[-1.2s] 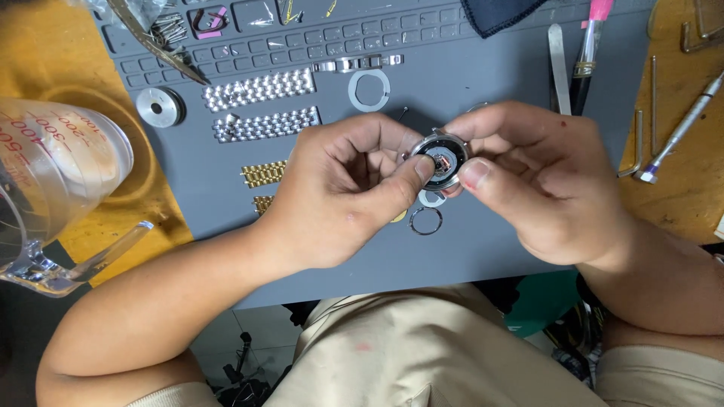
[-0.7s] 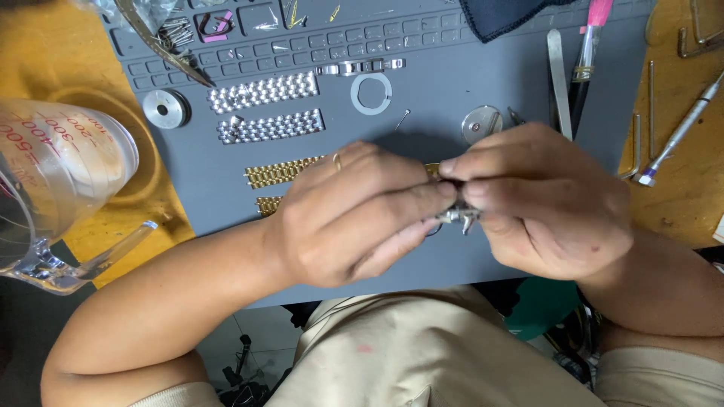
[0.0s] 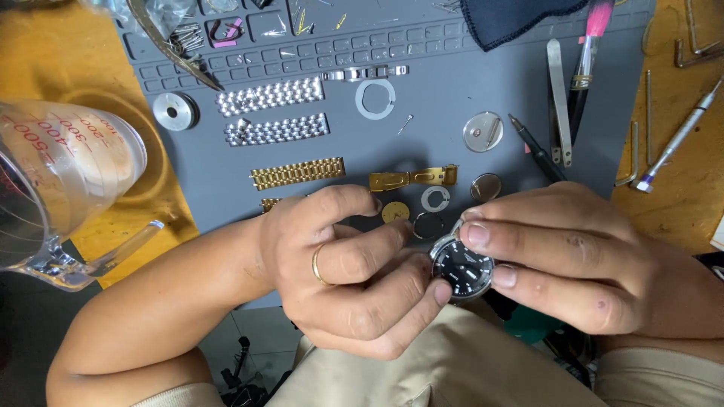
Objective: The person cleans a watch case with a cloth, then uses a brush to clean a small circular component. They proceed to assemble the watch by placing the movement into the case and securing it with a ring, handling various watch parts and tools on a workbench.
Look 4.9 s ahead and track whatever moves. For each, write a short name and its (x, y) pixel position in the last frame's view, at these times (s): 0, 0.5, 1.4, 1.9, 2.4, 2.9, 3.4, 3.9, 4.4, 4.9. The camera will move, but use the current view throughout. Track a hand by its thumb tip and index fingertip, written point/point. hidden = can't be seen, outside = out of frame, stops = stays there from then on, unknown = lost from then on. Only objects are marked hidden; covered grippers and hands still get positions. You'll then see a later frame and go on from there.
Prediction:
steel watch case with black dial: (462, 267) (463, 265) (435, 139) (440, 137) (444, 143) stops
watch movement with white date wheel: hidden hidden (432, 143) (442, 151) (444, 158) (443, 144) (444, 140) (441, 148) stops
left hand: (411, 282)/(443, 284) (418, 274)/(446, 280) (429, 165)/(423, 127) (427, 160)/(419, 144) (422, 166)/(421, 153) (401, 146)/(428, 132) (413, 154)/(432, 132) (417, 158)/(428, 115) stops
right hand: (513, 283)/(501, 282) (496, 264)/(510, 277) (452, 164)/(468, 127) (456, 154)/(470, 125) (462, 161)/(475, 134) (467, 156)/(474, 131) (466, 155)/(471, 123) (455, 159)/(466, 130) (453, 160)/(465, 136) (480, 140)/(466, 128)

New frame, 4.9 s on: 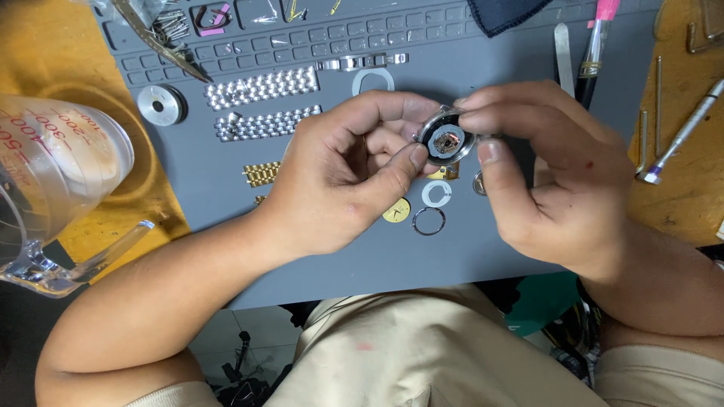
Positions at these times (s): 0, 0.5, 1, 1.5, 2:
steel watch case with black dial: (448, 137) (449, 135) (443, 130) (433, 122) (438, 128)
watch movement with white date wheel: (447, 141) (455, 145) (474, 145) (481, 162) (484, 174)
left hand: (422, 155)/(433, 114) (427, 158)/(435, 119) (421, 152)/(431, 114) (411, 142)/(419, 104) (412, 150)/(420, 110)
right hand: (488, 134)/(472, 121) (439, 155)/(459, 126) (478, 163)/(497, 143) (479, 162)/(492, 177) (473, 160)/(495, 179)

